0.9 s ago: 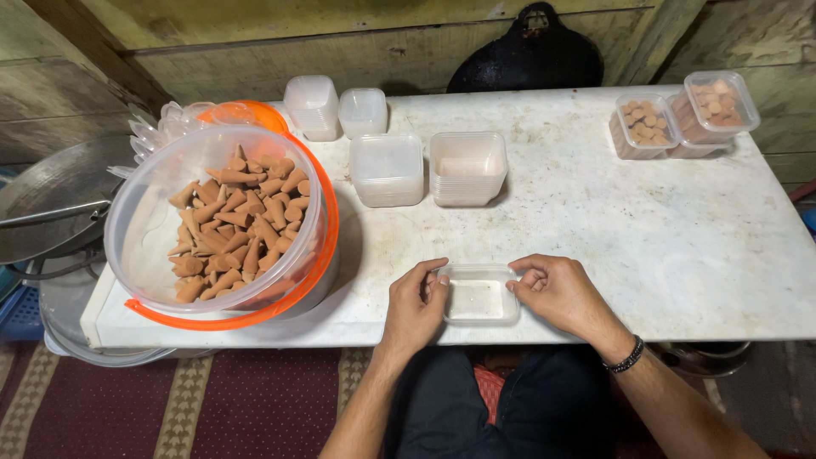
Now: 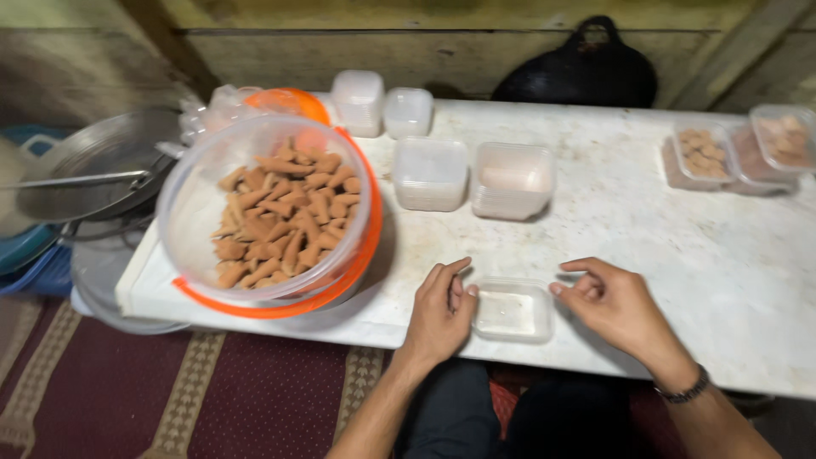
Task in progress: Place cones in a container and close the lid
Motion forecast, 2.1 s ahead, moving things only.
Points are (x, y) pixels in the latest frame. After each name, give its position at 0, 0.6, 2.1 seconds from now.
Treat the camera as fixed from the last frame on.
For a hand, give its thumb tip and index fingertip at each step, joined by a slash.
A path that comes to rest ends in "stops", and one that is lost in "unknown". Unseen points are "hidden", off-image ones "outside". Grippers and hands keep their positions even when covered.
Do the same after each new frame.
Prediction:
left hand: (470, 286)/(469, 262) (261, 244)/(272, 227) (310, 202)/(308, 196)
right hand: (562, 292)/(560, 269) (339, 201)/(333, 192) (360, 199)/(342, 195)

